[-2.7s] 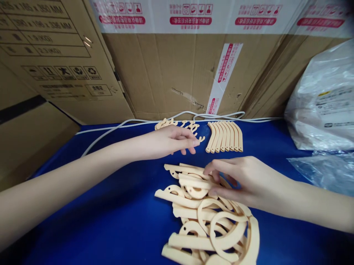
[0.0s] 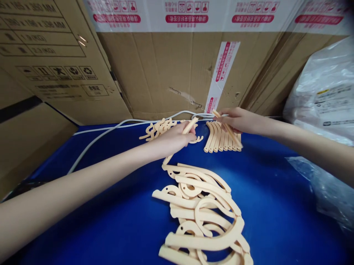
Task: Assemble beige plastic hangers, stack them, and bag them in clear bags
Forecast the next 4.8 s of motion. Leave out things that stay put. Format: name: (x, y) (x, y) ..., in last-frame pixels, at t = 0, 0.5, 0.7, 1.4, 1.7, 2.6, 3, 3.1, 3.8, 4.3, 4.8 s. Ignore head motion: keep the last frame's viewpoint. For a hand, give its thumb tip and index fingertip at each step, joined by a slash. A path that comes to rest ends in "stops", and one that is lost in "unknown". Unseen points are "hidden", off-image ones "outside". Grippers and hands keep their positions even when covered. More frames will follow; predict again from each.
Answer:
beige folding plastic hanger: (184, 132) (199, 133) (201, 132) (200, 132) (200, 132) (195, 132) (195, 131) (195, 131) (194, 131) (192, 117) (221, 103)
beige plastic hanger arm: (228, 130) (213, 136) (212, 138) (212, 139) (212, 139) stops
left hand: (196, 139)/(193, 137) (207, 138)/(211, 134) (211, 138)/(214, 134) (210, 135)/(215, 136) (210, 135)/(214, 136) (212, 132)/(211, 134) (212, 134)/(214, 133) (212, 133)/(214, 133) (211, 133)/(215, 133) (205, 90)/(206, 117) (205, 98)/(207, 110)
right hand: (212, 119)/(215, 126) (213, 124)/(209, 127) (214, 126)/(210, 127) (217, 139)/(213, 130) (218, 139)/(214, 128) (231, 141)/(230, 123) (222, 138)/(214, 129) (219, 138)/(211, 131) (215, 137)/(210, 134) (215, 123)/(214, 131) (219, 104)/(217, 113)

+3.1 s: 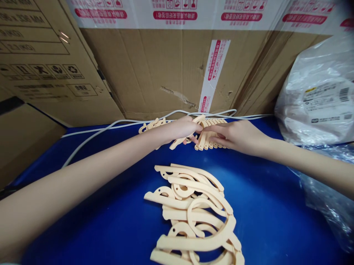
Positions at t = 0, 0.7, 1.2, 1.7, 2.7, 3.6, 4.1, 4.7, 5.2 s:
beige folding plastic hanger: (188, 131) (187, 130) (185, 117) (211, 102) (215, 108) (213, 108) (215, 126) (208, 134) (208, 135)
left hand: (205, 132)/(208, 132) (204, 132)/(208, 132) (196, 89)/(198, 117) (196, 97)/(198, 109) (198, 110)/(196, 128) (185, 98)/(178, 115) (171, 116)/(165, 115) (199, 154)/(203, 139) (184, 159)/(193, 150)
right hand: (212, 138)/(204, 130) (208, 136)/(203, 133) (206, 122)/(206, 130) (209, 103)/(208, 113) (229, 90)/(234, 87) (210, 108)/(211, 117) (218, 126)/(217, 127) (216, 136)/(210, 137) (188, 195)/(186, 166)

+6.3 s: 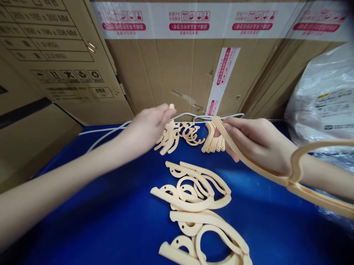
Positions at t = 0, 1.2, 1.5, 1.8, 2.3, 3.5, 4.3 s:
beige folding plastic hanger: (288, 179) (190, 140) (197, 144) (194, 143) (196, 143) (204, 136) (205, 138)
left hand: (174, 114)/(167, 127) (201, 136)/(203, 140) (199, 149)/(212, 140) (197, 148)/(221, 138) (210, 147)/(217, 143) (211, 136)/(214, 132) (214, 138)/(218, 135)
right hand: (222, 128)/(225, 145) (224, 132)/(209, 125) (220, 135)/(208, 116) (223, 134)/(212, 122) (229, 136)/(218, 131) (218, 128)/(212, 124) (218, 135)/(216, 127)

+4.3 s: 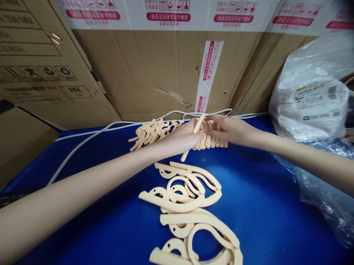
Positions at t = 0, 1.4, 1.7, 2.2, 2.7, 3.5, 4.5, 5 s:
beige folding plastic hanger: (194, 135) (222, 128) (242, 133) (198, 104) (194, 115) (223, 107) (217, 130) (214, 130)
beige folding plastic hanger: (188, 191) (188, 191) (188, 191) (188, 191) (188, 191) (188, 191) (188, 191) (195, 187)
left hand: (202, 135)/(206, 132) (190, 108)/(187, 124) (187, 119)/(180, 130) (182, 113)/(183, 121) (182, 108)/(182, 119) (158, 121)/(155, 119) (159, 175)/(169, 171) (165, 176)/(166, 170)
right hand: (207, 131)/(205, 124) (207, 115)/(203, 119) (216, 103)/(209, 108) (217, 105)/(219, 102) (194, 115)/(196, 115) (220, 113)/(222, 113) (219, 131)/(213, 135) (218, 136)/(211, 139)

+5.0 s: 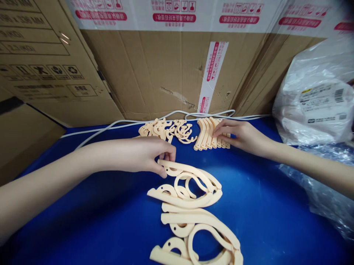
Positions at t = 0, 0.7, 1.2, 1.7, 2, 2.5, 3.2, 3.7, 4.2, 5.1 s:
beige folding plastic hanger: (196, 187) (215, 174) (240, 146) (270, 131) (206, 125) (188, 141) (195, 144) (199, 138) (182, 155) (204, 124)
beige plastic hanger arm: hidden hidden hidden hidden hidden hidden hidden (227, 147) (223, 132) hidden
left hand: (167, 174)/(168, 169) (200, 147)/(199, 152) (201, 108)/(188, 131) (164, 119)/(155, 116) (185, 111)/(208, 141) (199, 154)/(207, 147) (203, 144)/(207, 150) (207, 137)/(208, 140) (207, 131)/(192, 150) (201, 107)/(190, 126)
right hand: (220, 137)/(213, 140) (211, 140)/(204, 142) (209, 118)/(205, 115) (222, 95)/(214, 98) (230, 90)/(232, 91) (218, 131)/(208, 126) (214, 137)/(213, 134) (209, 119)/(209, 128) (218, 117)/(219, 120) (204, 112)/(199, 133)

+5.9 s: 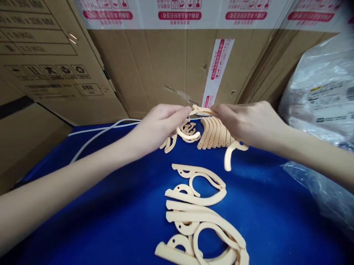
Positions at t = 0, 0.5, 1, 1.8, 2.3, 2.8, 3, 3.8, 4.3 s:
beige folding plastic hanger: (218, 121) (252, 122) (207, 111) (233, 102) (229, 133) hidden hidden hidden hidden
beige folding plastic hanger: (204, 185) (204, 185) (204, 185) (204, 185) (205, 187) (223, 172) (233, 158) (228, 127) (203, 132)
left hand: (190, 110)/(176, 127) (191, 120)/(185, 128) (194, 115)/(198, 124) (169, 116)/(165, 125) (180, 181)/(185, 174) (206, 146)/(202, 152) (205, 119)/(198, 133) (184, 112)/(181, 128) (215, 145)/(217, 129)
right hand: (220, 118)/(214, 116) (227, 98)/(221, 103) (231, 107)/(236, 106) (235, 106)/(234, 109) (235, 135)/(234, 138) (217, 144)/(209, 140) (215, 129)/(208, 127) (243, 91)/(243, 89) (224, 124)/(223, 117)

